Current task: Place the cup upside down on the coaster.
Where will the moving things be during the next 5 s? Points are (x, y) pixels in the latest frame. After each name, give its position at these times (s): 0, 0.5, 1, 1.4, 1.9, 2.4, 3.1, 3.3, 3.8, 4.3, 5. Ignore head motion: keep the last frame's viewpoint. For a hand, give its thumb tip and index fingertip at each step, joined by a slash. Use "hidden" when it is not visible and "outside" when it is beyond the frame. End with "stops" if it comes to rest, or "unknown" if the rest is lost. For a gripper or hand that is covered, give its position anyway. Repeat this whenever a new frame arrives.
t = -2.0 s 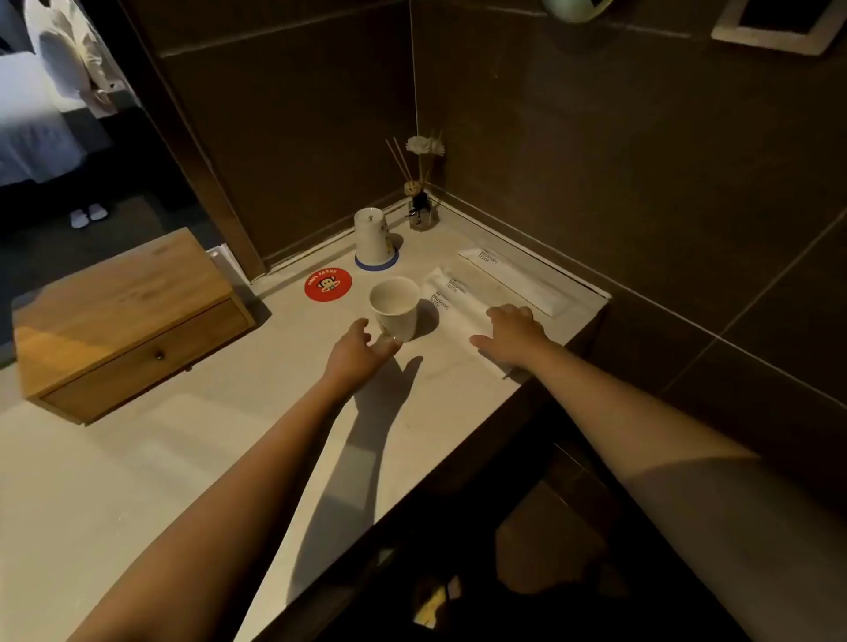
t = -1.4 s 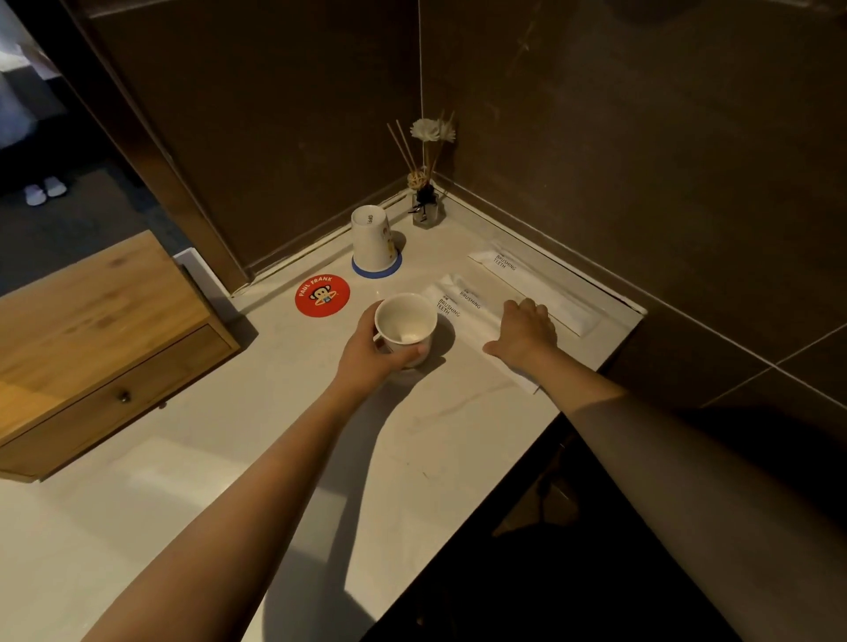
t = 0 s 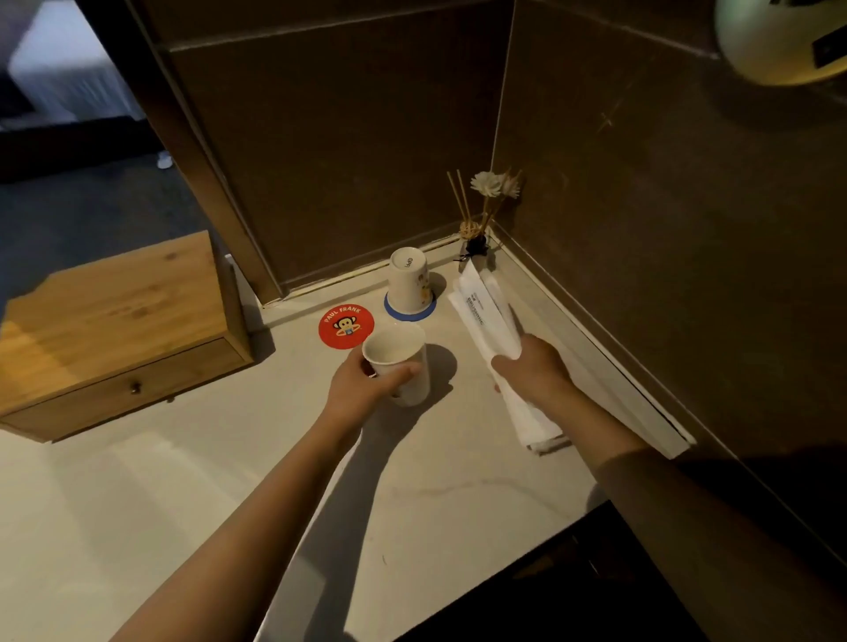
white ceramic cup: (398, 363) (349, 329) (346, 301) (342, 294) (348, 317) (360, 339) (334, 309) stops
pair of white toothbrush packets: (504, 357) (414, 343) (401, 319) (396, 297) (392, 281) (396, 297) (424, 312) (431, 312) (432, 317) (430, 321) (406, 324)
left hand: (415, 362)/(389, 334) (334, 313)/(333, 329) (338, 289)/(358, 313) (330, 290)/(331, 300) (345, 329)/(357, 305) (374, 355)/(382, 330) (361, 321)/(316, 287) (363, 322)/(323, 287) (365, 321)/(324, 285) (367, 322)/(325, 287) (380, 305)/(370, 303)
right hand: (481, 359)/(503, 349) (394, 334)/(415, 346) (369, 313)/(391, 312) (361, 302)/(392, 294) (365, 307)/(376, 279) (362, 309)/(383, 299) (390, 313)/(409, 318) (401, 316)/(419, 318) (401, 319)/(420, 320) (400, 326)/(419, 322) (380, 341)/(397, 315)

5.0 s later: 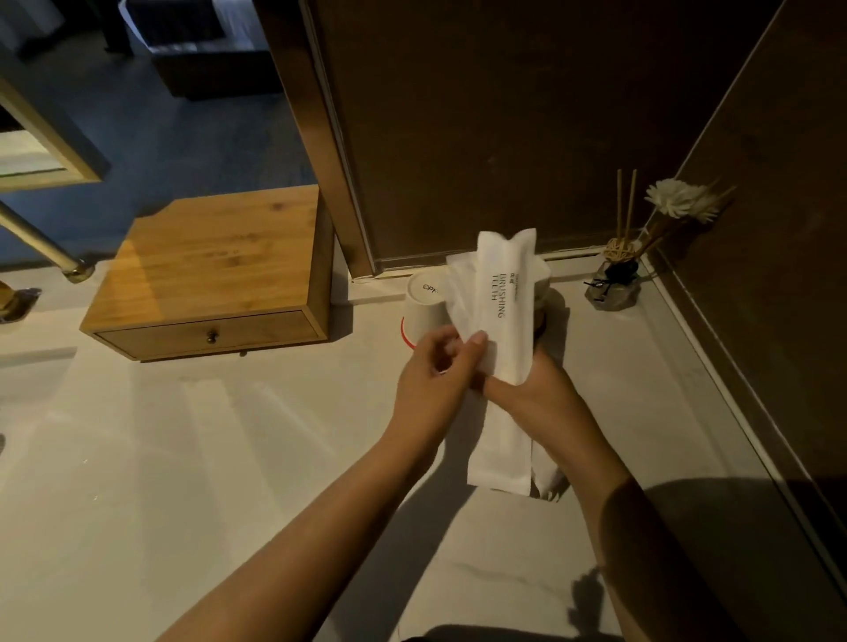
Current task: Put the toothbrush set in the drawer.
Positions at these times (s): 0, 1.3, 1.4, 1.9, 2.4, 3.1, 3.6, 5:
pair of white toothbrush packets: (503, 360) (125, 339) (122, 326) (118, 303) (112, 307) (123, 302) (125, 302) (66, 350)
wooden drawer with knob: (210, 336) (210, 336) (210, 336) (202, 340) (189, 354) (173, 370) (146, 426) outside
left hand: (478, 331)/(467, 321) (110, 298)/(118, 306) (117, 288)/(118, 297) (114, 261)/(132, 275) (117, 268)/(140, 276) (118, 263)/(137, 269) (122, 262)/(137, 270) (71, 331)/(68, 304)
right hand: (466, 370)/(494, 339) (250, 349)/(244, 365) (229, 347)/(226, 358) (204, 343)/(194, 347) (202, 362)/(186, 375) (235, 355)/(250, 351) (229, 416)/(242, 412) (114, 369)/(127, 348)

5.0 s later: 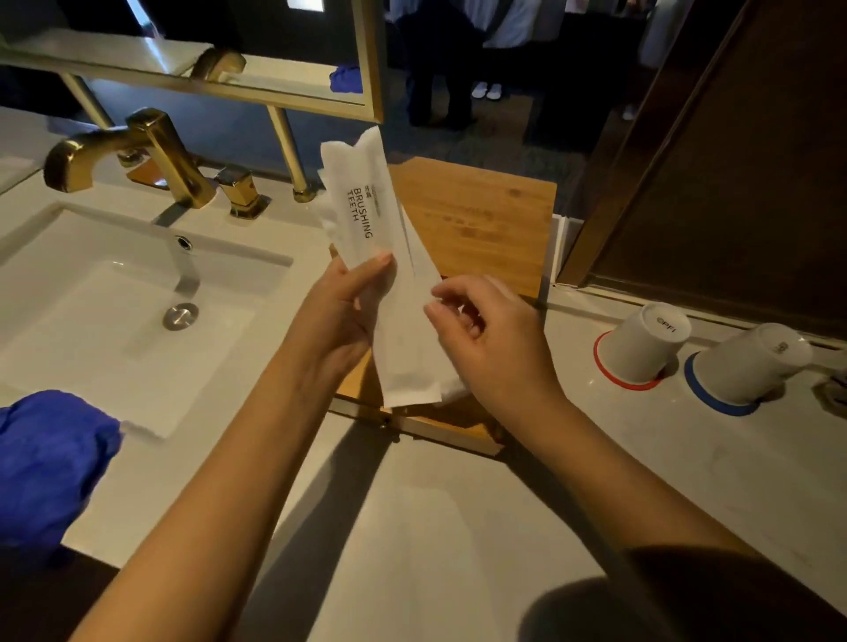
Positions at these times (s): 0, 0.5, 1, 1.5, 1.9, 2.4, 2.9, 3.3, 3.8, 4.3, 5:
pair of white toothbrush packets: (390, 271) (404, 313) (423, 298) (415, 317) stops
white toothbrush packet: hidden hidden (342, 339) (313, 341) (315, 344) (314, 343) (346, 343) (383, 287) (409, 347) stops
white toothbrush packet: hidden hidden (324, 373) (299, 378) (301, 380) (301, 379) (326, 369) (341, 359) (303, 373) (305, 376) (335, 359)
left hand: (393, 256)/(389, 230) (378, 294)/(373, 280) (322, 316)/(312, 311) (292, 318)/(277, 308) (292, 320)/(276, 309) (291, 320)/(272, 306) (326, 312)/(311, 299) (316, 323)/(312, 309) (275, 329)/(264, 322) (279, 330)/(264, 321) (312, 320)/(308, 302)
right hand: (425, 303)/(428, 286) (403, 300)/(406, 291) (436, 286)/(425, 275) (432, 316)/(422, 314) (435, 312)/(427, 303) (396, 360)/(390, 330) (368, 319)/(363, 326) (411, 286)/(404, 282) (422, 331)/(411, 326) (420, 338)/(420, 327) (338, 354)/(343, 359)

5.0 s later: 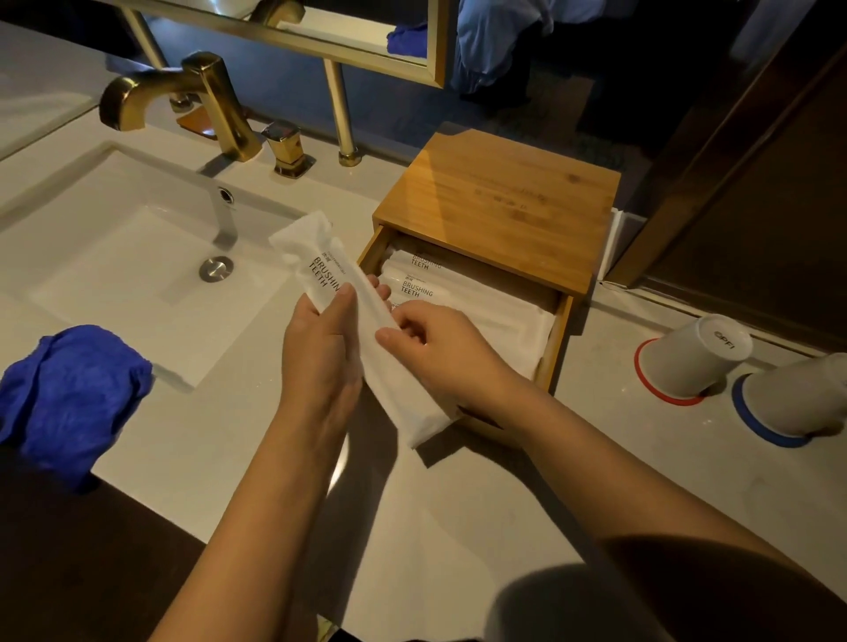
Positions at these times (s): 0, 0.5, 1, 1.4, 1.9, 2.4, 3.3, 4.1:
white toothbrush packet: (369, 331) (442, 325) (424, 369) (426, 368) (431, 365) (431, 365) (431, 365) (475, 281)
wooden drawer with knob: (474, 420) (474, 420) (474, 420) (474, 420) (474, 420) (474, 420) (416, 395) (462, 296)
left hand: (351, 288)/(348, 269) (321, 305)/(339, 296) (324, 301)/(349, 296) (333, 297)/(357, 313) (337, 304)/(359, 313) (338, 303)/(355, 317) (419, 223)/(432, 190) (424, 224)/(436, 187)
right hand: (374, 327)/(377, 331) (457, 316)/(447, 313) (445, 362)/(439, 362) (452, 355)/(449, 359) (468, 357)/(453, 356) (393, 393)/(384, 407) (407, 398)/(385, 403) (453, 296)/(432, 305)

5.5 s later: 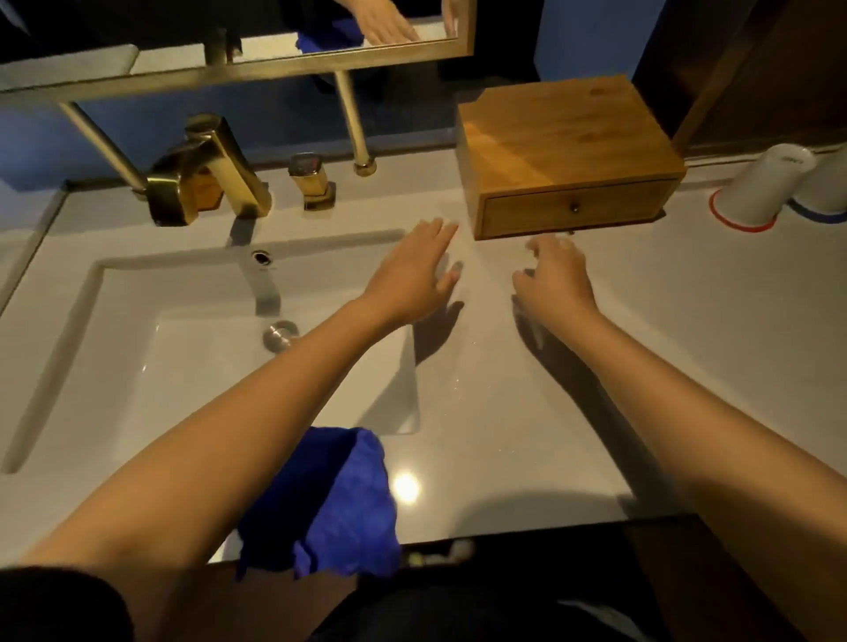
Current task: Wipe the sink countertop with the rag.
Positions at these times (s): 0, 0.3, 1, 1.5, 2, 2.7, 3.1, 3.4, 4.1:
blue rag: (324, 500) (324, 500) (331, 528) (513, 442) (575, 441) (582, 372) (557, 332) (522, 301) (455, 327)
left hand: (462, 265)/(455, 218) (319, 425)/(322, 376) (322, 511)/(337, 489) (473, 420)/(471, 366) (405, 444)/(383, 394) (401, 441)/(380, 401) stops
right hand: (521, 267)/(528, 239) (371, 421)/(373, 390) (349, 507)/(355, 496) (534, 428)/(552, 431) (545, 429)/(574, 384) (550, 358)/(592, 331) (525, 321)/(564, 293) (492, 292)/(527, 268) (428, 345)/(413, 308)

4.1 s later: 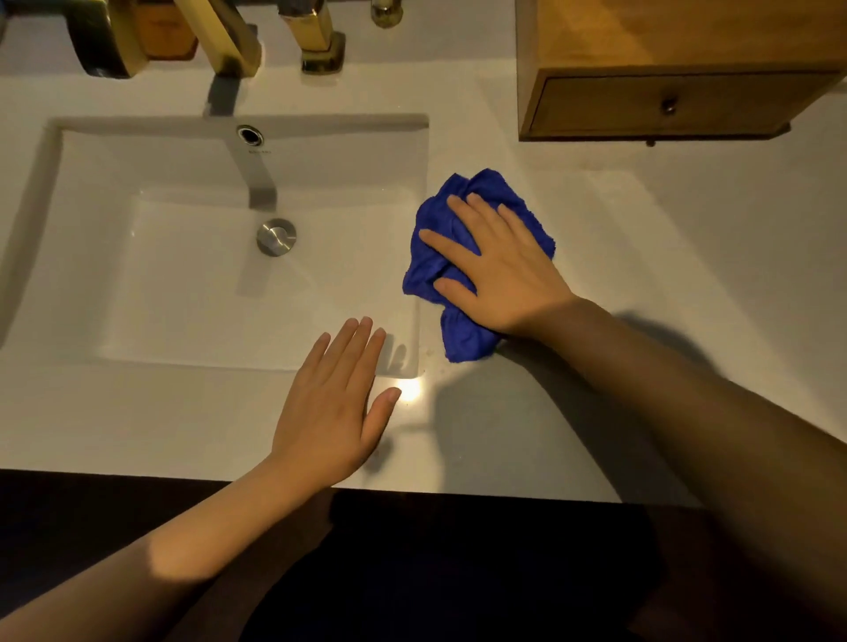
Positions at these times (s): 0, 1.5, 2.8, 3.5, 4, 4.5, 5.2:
blue rag: (474, 258) (655, 344) (493, 297) (452, 413) (593, 384) (498, 428) (325, 423)
left hand: (394, 384)/(377, 334) (390, 387)/(380, 331) (346, 408)/(323, 339) (346, 409)/(320, 343) (343, 412)/(322, 343) (294, 429)/(306, 352) (222, 425)/(250, 347)
right hand: (438, 277)/(425, 227) (663, 335)/(738, 296) (439, 309)/(483, 272) (452, 455)/(428, 414) (564, 412)/(577, 362) (457, 429)/(506, 401) (285, 427)/(340, 395)

